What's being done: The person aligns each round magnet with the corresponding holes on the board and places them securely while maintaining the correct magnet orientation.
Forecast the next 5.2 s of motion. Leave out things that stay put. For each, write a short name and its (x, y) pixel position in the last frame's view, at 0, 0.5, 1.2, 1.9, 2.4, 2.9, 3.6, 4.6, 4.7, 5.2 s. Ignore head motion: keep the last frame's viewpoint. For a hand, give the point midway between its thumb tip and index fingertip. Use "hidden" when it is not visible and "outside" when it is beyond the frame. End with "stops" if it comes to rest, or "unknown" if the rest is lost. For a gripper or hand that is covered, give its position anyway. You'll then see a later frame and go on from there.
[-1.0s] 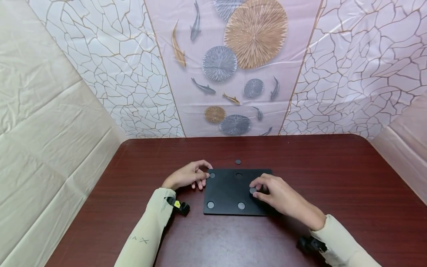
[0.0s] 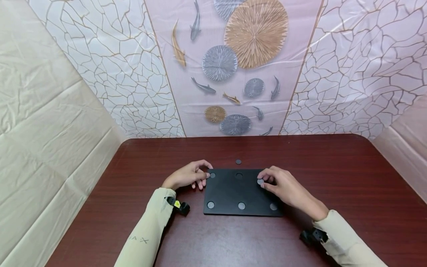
round gray magnet: (260, 182) (264, 178) (267, 175) stops
right hand: (263, 181) (266, 177) (270, 174) (271, 173) (271, 172) (273, 168) (271, 176) stops

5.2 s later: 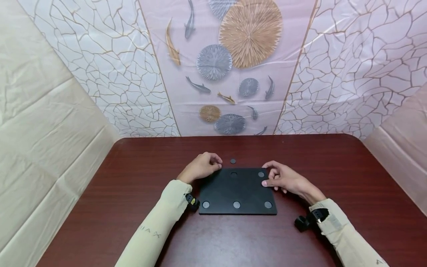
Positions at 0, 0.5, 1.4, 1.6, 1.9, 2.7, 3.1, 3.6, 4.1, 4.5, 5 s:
round gray magnet: (233, 161) (233, 161) (234, 161) (234, 161) (234, 161) (229, 159) (231, 159) (232, 163) (233, 170) (234, 173) (234, 174)
left hand: (225, 165) (234, 160) (238, 161) (238, 161) (239, 162) (234, 160) (235, 160) (237, 163) (238, 170) (238, 173) (239, 174)

